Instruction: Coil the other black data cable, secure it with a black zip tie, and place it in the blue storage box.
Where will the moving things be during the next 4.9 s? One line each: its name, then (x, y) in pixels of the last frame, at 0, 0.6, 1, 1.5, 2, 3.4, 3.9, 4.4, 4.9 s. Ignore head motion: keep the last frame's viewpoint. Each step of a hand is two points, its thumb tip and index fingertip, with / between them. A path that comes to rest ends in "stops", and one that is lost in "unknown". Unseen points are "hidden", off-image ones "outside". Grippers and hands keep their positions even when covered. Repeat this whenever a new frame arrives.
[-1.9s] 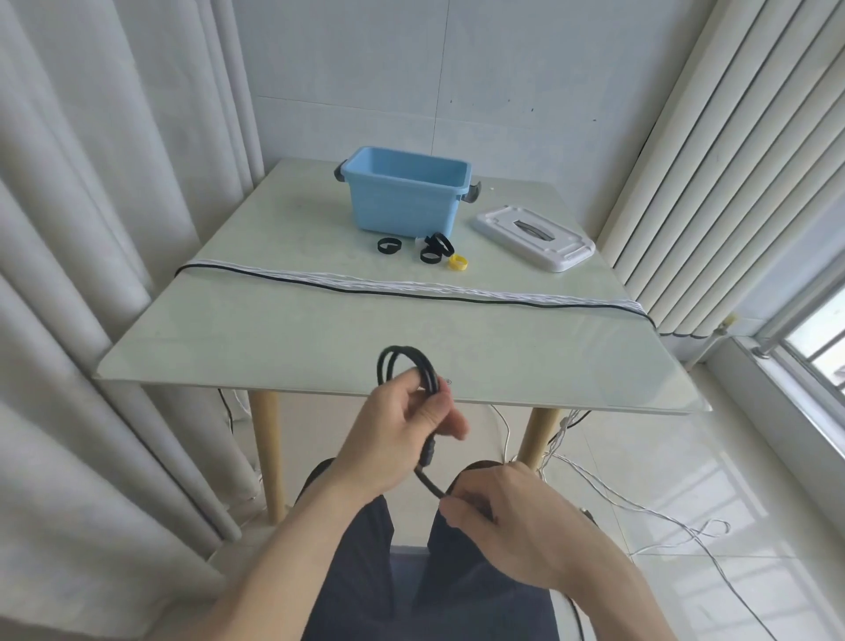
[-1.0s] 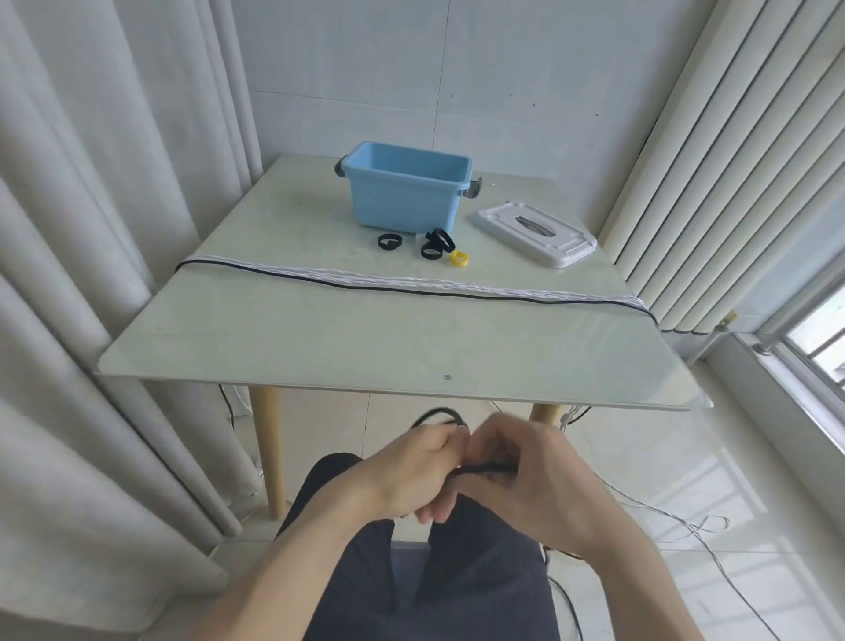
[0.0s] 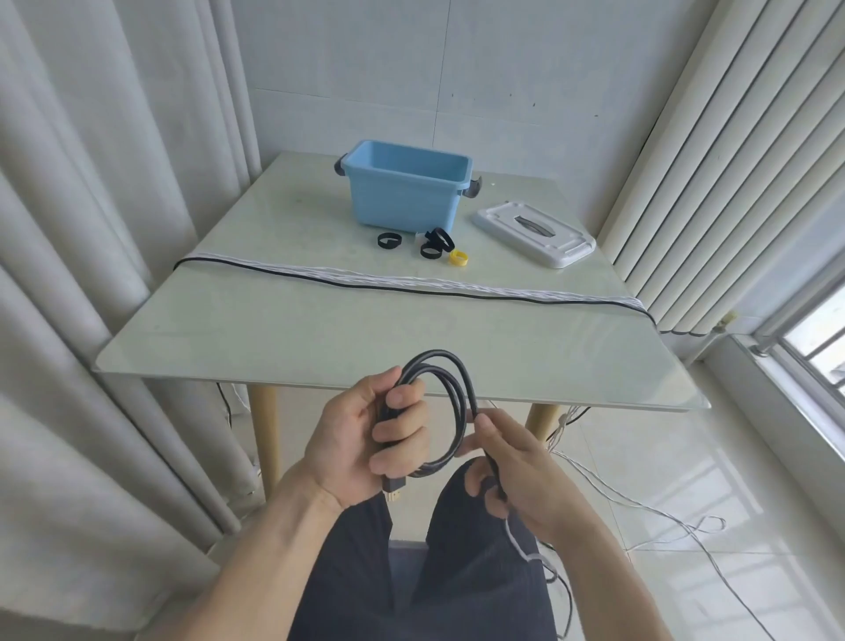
thick black HDMI data cable: (428, 410) (446, 405) (457, 424) (395, 382) (321, 335) (442, 439) (438, 417) (430, 429) (404, 402)
left hand: (409, 374)/(405, 405) (404, 367)/(418, 390) (432, 378)/(403, 423) (337, 342)/(334, 387) (304, 298)/(311, 311) (447, 356)/(456, 402) (414, 334)/(404, 392) (409, 354)/(396, 405) (361, 349)/(348, 380)
right hand: (478, 415)/(460, 425) (494, 383)/(462, 398) (526, 375)/(488, 391) (463, 410)/(448, 417) (458, 436)/(459, 449) (477, 344)/(502, 407) (474, 348)/(440, 387) (465, 354)/(450, 412) (468, 375)/(455, 395)

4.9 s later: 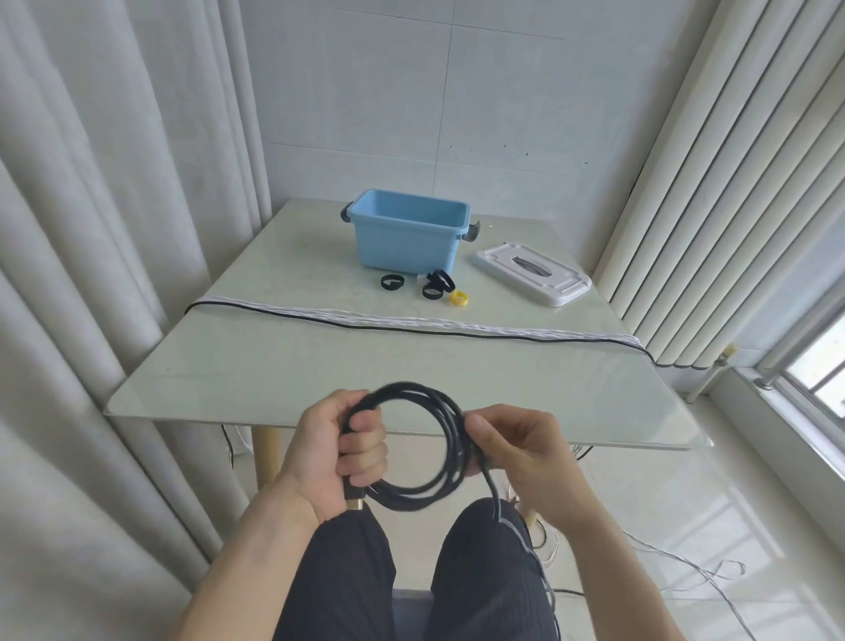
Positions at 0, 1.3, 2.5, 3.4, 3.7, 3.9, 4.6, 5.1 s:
thick black HDMI data cable: (408, 445) (444, 476) (432, 440) (419, 423) (411, 402) (402, 402) (365, 378) (413, 432)
left hand: (367, 392)/(354, 424) (460, 426)/(469, 491) (376, 381)/(393, 419) (361, 359)/(371, 416) (346, 361)/(368, 407) (338, 363)/(347, 409) (393, 344)/(401, 358) (468, 434)/(447, 464)
right hand: (470, 418)/(458, 438) (461, 462)/(496, 429) (480, 389)/(456, 429) (508, 377)/(474, 410) (472, 401)/(437, 418) (486, 392)/(469, 432) (438, 469)/(447, 485) (430, 491)/(464, 523)

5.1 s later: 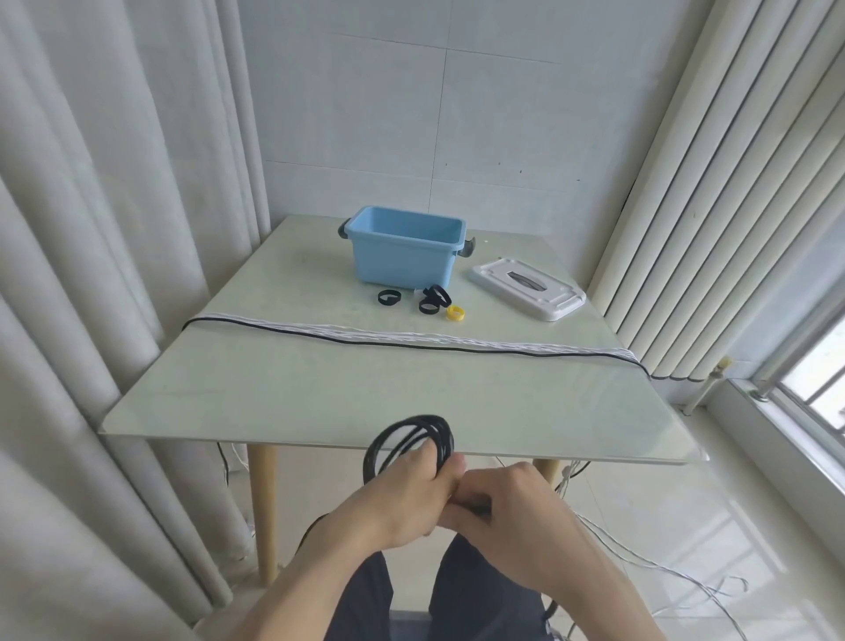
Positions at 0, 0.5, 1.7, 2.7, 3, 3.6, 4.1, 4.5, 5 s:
thick black HDMI data cable: (409, 449) (450, 512) (445, 463) (368, 392) (425, 443) (437, 480) (370, 413) (332, 399) (358, 405)
left hand: (465, 451)/(444, 481) (474, 484)/(443, 525) (405, 422)/(413, 446) (398, 381)/(408, 402) (458, 437)/(437, 468) (410, 412)/(395, 459) (309, 378)/(324, 410) (271, 365)/(289, 395) (299, 373)/(317, 400)
right hand: (426, 509)/(460, 541) (450, 527)/(492, 507) (487, 408)/(461, 400) (429, 479)/(433, 491) (429, 502)/(472, 481) (492, 449)/(490, 470) (489, 474)/(498, 488) (534, 459)/(550, 482) (523, 493)/(536, 523)

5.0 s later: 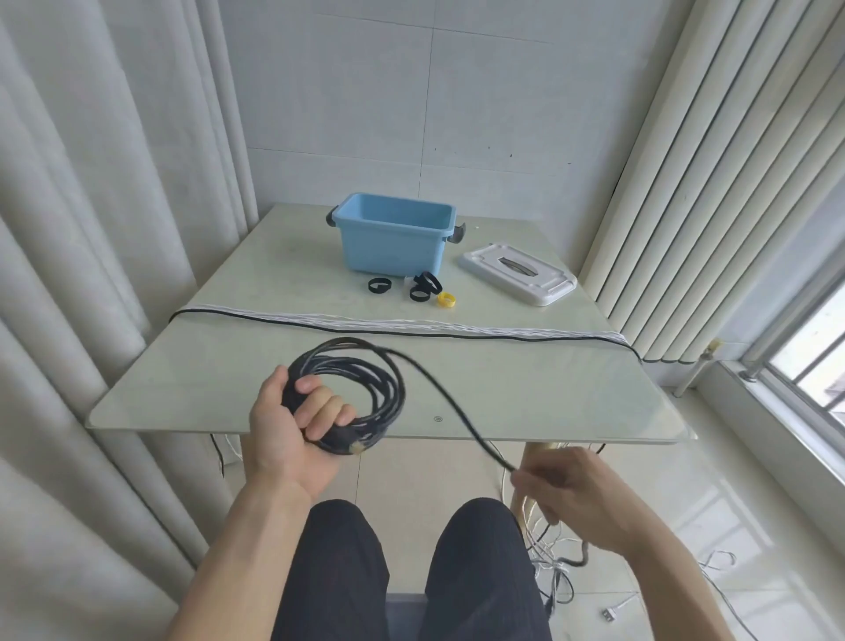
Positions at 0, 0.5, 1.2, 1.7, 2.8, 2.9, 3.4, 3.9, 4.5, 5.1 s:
thick black HDMI data cable: (347, 393) (340, 391) (428, 486) (385, 443) (361, 515) (366, 520) (380, 537) (395, 534) (425, 509) (419, 438)
left hand: (287, 362)/(305, 389) (387, 371)/(386, 407) (445, 439)/(429, 476) (383, 385)/(377, 426) (386, 449)/(371, 494) (392, 454)/(377, 498) (416, 472)/(388, 516) (420, 439)/(385, 523) (434, 439)/(427, 492) (385, 368)/(376, 415)
right hand: (513, 475)/(527, 504) (470, 502)/(477, 515) (484, 457)/(500, 457) (575, 501)/(594, 533) (617, 522)/(612, 537) (636, 503)/(623, 516) (592, 475)/(613, 457) (482, 459)/(514, 376) (451, 430)/(478, 446) (466, 387)/(475, 407)

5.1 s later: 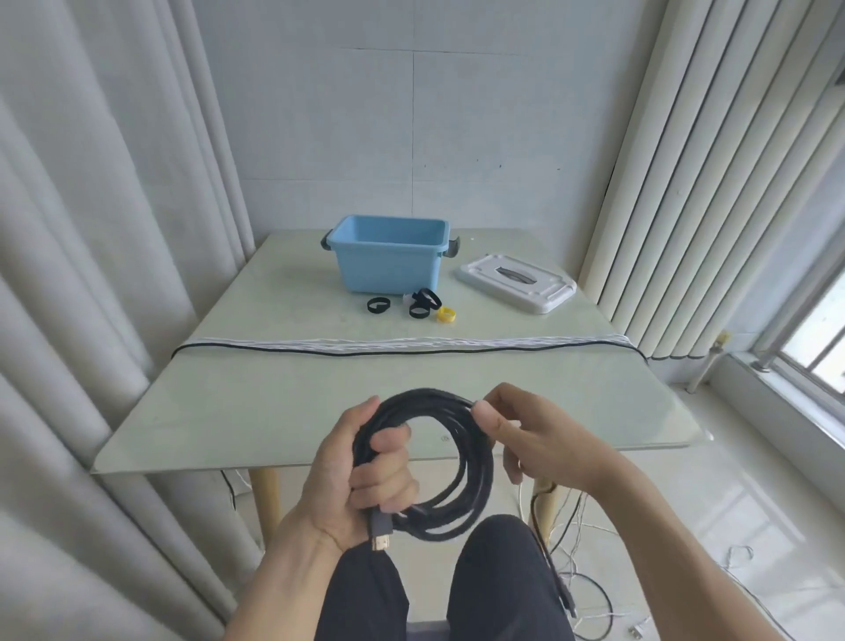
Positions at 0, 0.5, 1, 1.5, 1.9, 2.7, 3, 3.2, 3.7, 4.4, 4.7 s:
thick black HDMI data cable: (425, 464) (340, 390) (416, 433) (433, 438) (372, 389) (392, 384) (430, 392) (421, 374) (426, 375) (433, 352) (408, 350)
left hand: (386, 394)/(380, 443) (324, 337)/(330, 366) (447, 405)/(428, 469) (393, 373)/(395, 426) (314, 359)/(344, 379) (450, 362)/(431, 396) (477, 372)/(474, 408) (472, 400)/(455, 390) (432, 373)/(427, 373) (426, 334)/(423, 331) (404, 325)/(401, 333)
right hand: (469, 408)/(481, 426) (448, 468)/(421, 437) (421, 474)/(462, 449) (482, 384)/(501, 422) (461, 424)/(463, 414) (429, 419)/(456, 439) (435, 370)/(465, 408) (430, 348)/(468, 385) (401, 321)/(431, 351) (425, 302)/(435, 318) (390, 298)/(405, 331)

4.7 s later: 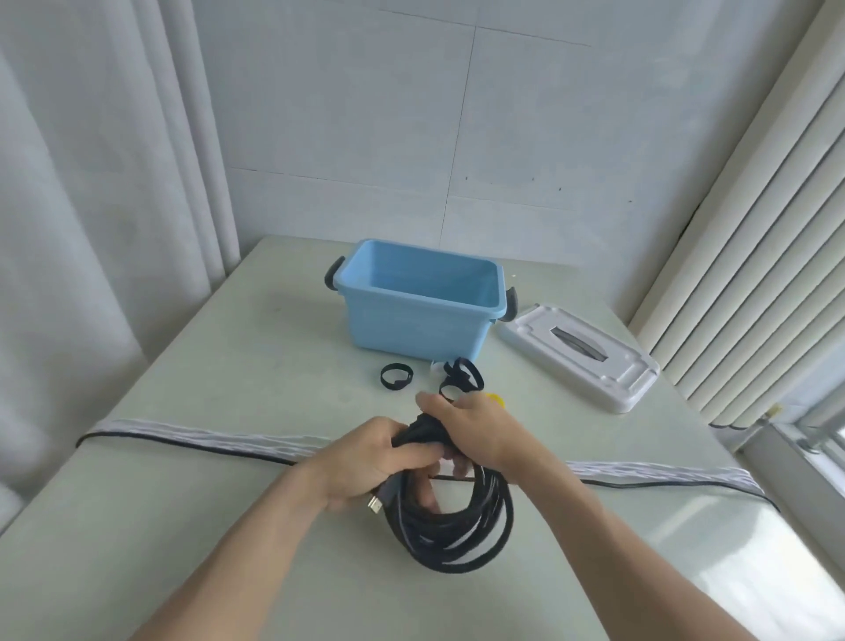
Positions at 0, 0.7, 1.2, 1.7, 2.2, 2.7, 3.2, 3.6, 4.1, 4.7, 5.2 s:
thick black HDMI data cable: (448, 500) (348, 371) (334, 368) (352, 365) (401, 388) (410, 393) (424, 405) (422, 404) (421, 403) (436, 407) (429, 403)
black zip tie strap: (396, 377) (397, 378) (398, 380) (406, 396) (418, 405) (428, 403) (431, 419) (440, 424) (442, 421) (440, 426) (415, 422)
left hand: (445, 456)/(441, 479) (316, 344)/(319, 376) (293, 349)/(308, 377) (322, 349)/(342, 379) (384, 382)/(386, 417) (400, 396)/(396, 408) (414, 415)/(409, 433) (419, 423)/(415, 425) (418, 411)/(417, 423) (430, 414)/(431, 425) (412, 440)/(428, 412)
right hand: (423, 400)/(439, 452) (431, 390)/(427, 367) (402, 384)/(392, 363) (413, 386)/(401, 393) (406, 400)/(412, 399) (455, 393)/(437, 378) (437, 425)/(406, 410) (424, 423)/(420, 420) (420, 414)/(422, 426) (422, 410)/(431, 425) (416, 425)/(399, 433)

